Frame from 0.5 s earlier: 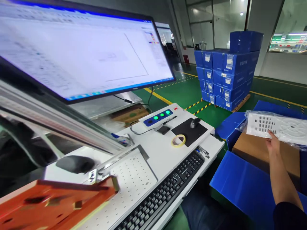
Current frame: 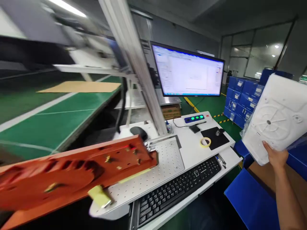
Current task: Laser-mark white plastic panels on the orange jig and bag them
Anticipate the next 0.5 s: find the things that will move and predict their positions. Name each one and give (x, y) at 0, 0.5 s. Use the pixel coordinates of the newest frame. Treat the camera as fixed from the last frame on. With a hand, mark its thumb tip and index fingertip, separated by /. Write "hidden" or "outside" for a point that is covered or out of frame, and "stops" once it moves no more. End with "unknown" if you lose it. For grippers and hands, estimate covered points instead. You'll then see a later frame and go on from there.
white plastic vented panel: (276, 118) (203, 149)
clear plastic bag: (274, 115) (202, 124)
right hand: (263, 141)/(269, 147) (233, 145)/(231, 145)

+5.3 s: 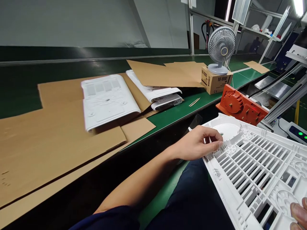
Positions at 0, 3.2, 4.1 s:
white plastic vented panel: (257, 169) (249, 134) (240, 111)
clear plastic bag: hidden (268, 190) (259, 153)
left hand: (223, 144)/(220, 148) (205, 121)/(205, 114) (218, 101)/(214, 96)

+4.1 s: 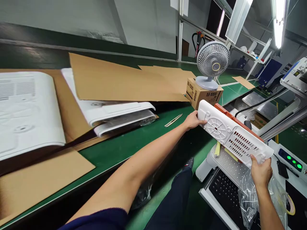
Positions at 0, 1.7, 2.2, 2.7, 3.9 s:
clear plastic bag: (259, 199) (260, 200) (264, 199) (268, 208) outside
right hand: (253, 154)/(261, 156) (251, 155)/(258, 155) (252, 157)/(257, 156) (256, 163)/(264, 160) outside

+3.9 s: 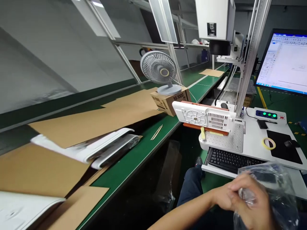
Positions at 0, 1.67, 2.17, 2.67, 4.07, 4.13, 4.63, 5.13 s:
clear plastic bag: (269, 195) (212, 182) (227, 176) (235, 171) (214, 184) (214, 184) (221, 174) hidden
right hand: (232, 189)/(232, 192) (239, 173)/(230, 160) (229, 168)/(234, 159) (238, 170)/(239, 165) (211, 191)/(217, 167) (208, 191)/(215, 169) (220, 177)/(227, 166) unknown

